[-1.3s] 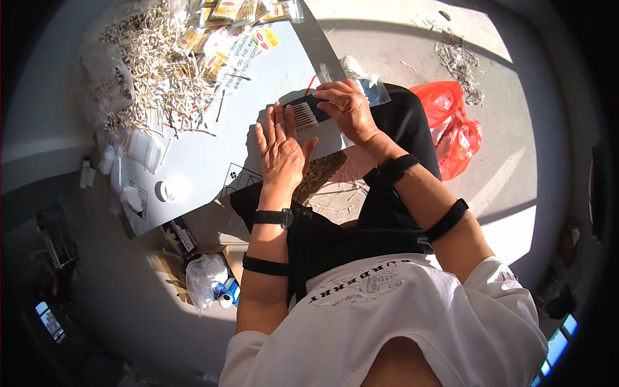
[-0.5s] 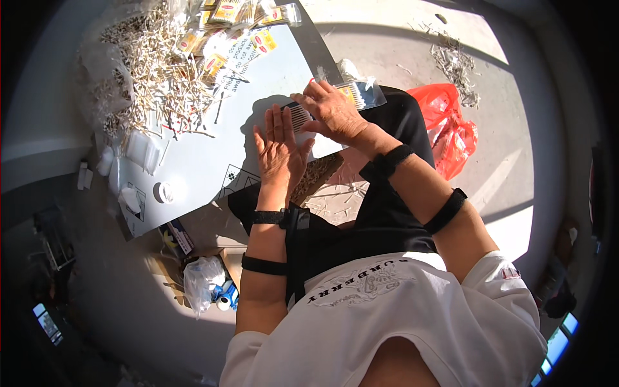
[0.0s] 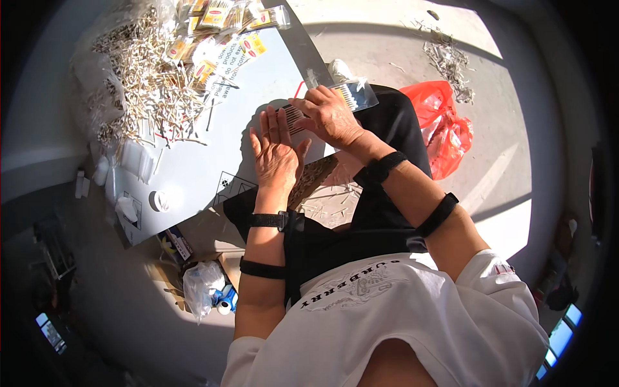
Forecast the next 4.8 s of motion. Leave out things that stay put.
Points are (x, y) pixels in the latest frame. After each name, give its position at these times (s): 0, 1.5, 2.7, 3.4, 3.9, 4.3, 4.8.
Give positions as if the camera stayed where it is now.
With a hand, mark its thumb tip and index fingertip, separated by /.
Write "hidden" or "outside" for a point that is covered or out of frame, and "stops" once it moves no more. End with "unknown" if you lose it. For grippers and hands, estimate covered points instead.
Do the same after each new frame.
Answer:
clear plastic packet with yellow label: (350, 97) (336, 99) (342, 97) (342, 98) (342, 98) (346, 94) (347, 94)
row of wooden cotton swabs: (293, 118) hidden (320, 107) (321, 108) (326, 105) (329, 103) (331, 103)
right hand: (304, 118)/(299, 96) (331, 79)/(337, 92) (344, 78)/(341, 88) (344, 79)/(340, 92) (344, 79)/(342, 95) stops

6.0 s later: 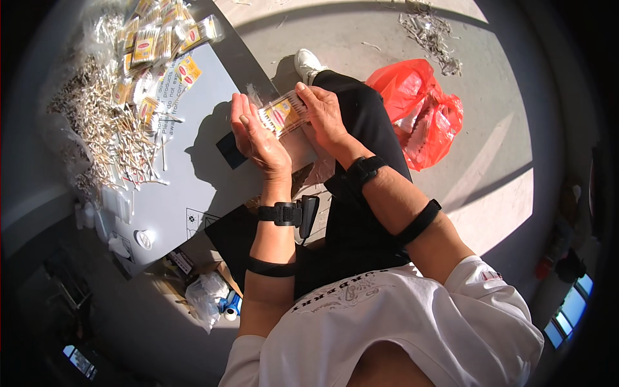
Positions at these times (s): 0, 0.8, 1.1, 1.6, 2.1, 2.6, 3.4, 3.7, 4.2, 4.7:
right hand: (295, 84)/(293, 101) (309, 100)/(315, 110) (305, 101)/(312, 109) (303, 97)/(310, 107) (299, 84)/(298, 96) (294, 88)/(291, 99) (289, 107)/(292, 106) (284, 97)/(286, 102) (296, 87)/(290, 96) (280, 96)/(281, 98)

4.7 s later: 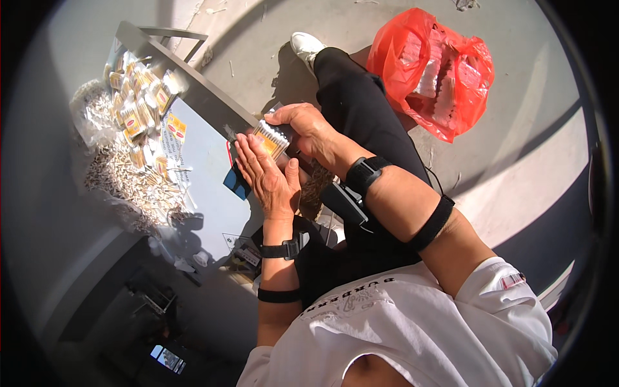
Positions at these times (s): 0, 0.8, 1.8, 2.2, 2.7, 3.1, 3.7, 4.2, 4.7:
right hand: (264, 115)/(267, 117) (263, 112)/(265, 120) (273, 141)/(278, 139) (271, 128)/(278, 134) (270, 126)/(278, 131) (277, 126)/(286, 136) (281, 125)/(296, 131) stops

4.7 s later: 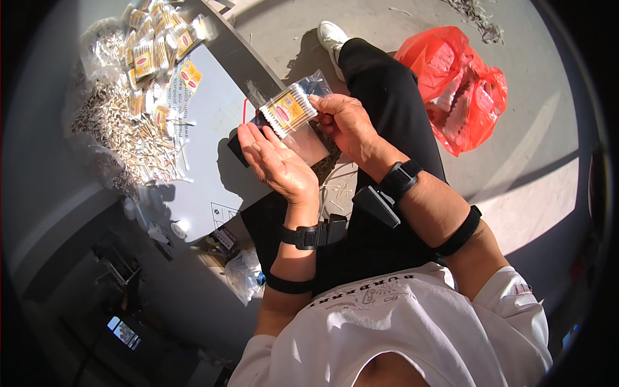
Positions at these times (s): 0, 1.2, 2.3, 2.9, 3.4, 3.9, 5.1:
row of wooden cotton swabs: (288, 110) (288, 111) (293, 108) (299, 104) (289, 110) stops
bunch of wooden cotton swabs: hidden hidden hidden hidden hidden (230, 157) (241, 165)
left hand: (253, 142)/(241, 124) (248, 130)/(237, 110) (252, 144)/(244, 124) (235, 138)/(220, 126) (202, 163)/(184, 159) (201, 166)/(185, 158) (198, 166)/(195, 163)
right hand: (311, 97)/(320, 107) (295, 88)/(297, 89) (312, 83)/(317, 96) (322, 69)/(328, 64) (201, 140)/(191, 131) (240, 149)/(238, 146) (234, 138)/(223, 132)

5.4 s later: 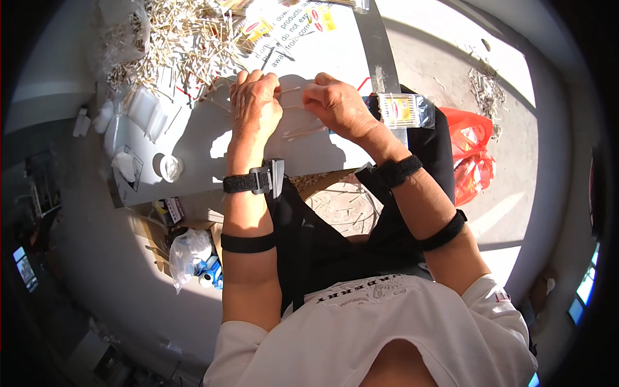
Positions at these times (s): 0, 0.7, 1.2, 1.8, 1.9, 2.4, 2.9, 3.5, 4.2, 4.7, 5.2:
bunch of wooden cotton swabs: (305, 130) (309, 118) (309, 119) (304, 121) stops
left hand: (265, 97)/(273, 91) (310, 141)/(287, 101) (313, 140)/(287, 100) (312, 139)/(287, 100) (312, 140)/(292, 103) (274, 86)/(268, 81) (271, 100)/(269, 98) (212, 122)/(214, 108) (231, 95)/(237, 87) (231, 81)/(237, 74) (259, 86)/(261, 79)
right hand: (311, 106)/(312, 103) (322, 121)/(321, 117) (323, 118)/(323, 110) (313, 120)/(310, 107) (312, 123)/(309, 111) (310, 108)/(312, 97) (296, 68)/(298, 65) (318, 95)/(316, 83) (314, 109)/(313, 103) stops

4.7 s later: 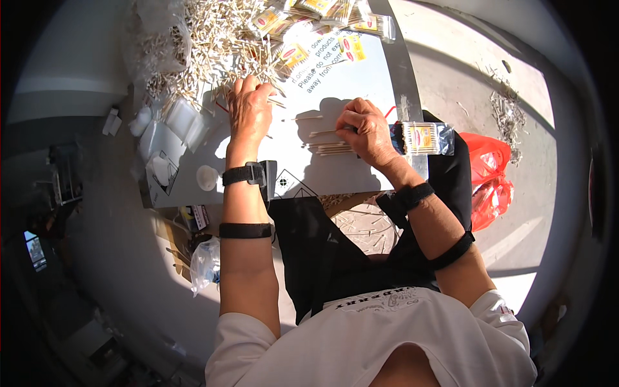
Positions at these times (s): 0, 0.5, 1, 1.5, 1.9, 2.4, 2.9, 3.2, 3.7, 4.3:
bunch of wooden cotton swabs: (330, 147) (330, 147) (330, 147) (330, 147) (330, 147) (335, 142) (345, 140) (346, 140) (353, 140) (352, 140)
left hand: (267, 102)/(272, 96) (293, 108)/(295, 102) (287, 85)/(275, 91) (287, 109)/(288, 109) (294, 119)/(297, 114) (311, 128)/(314, 124) (305, 123)/(309, 105) (318, 126)/(309, 104) (359, 159)/(336, 119) unknown

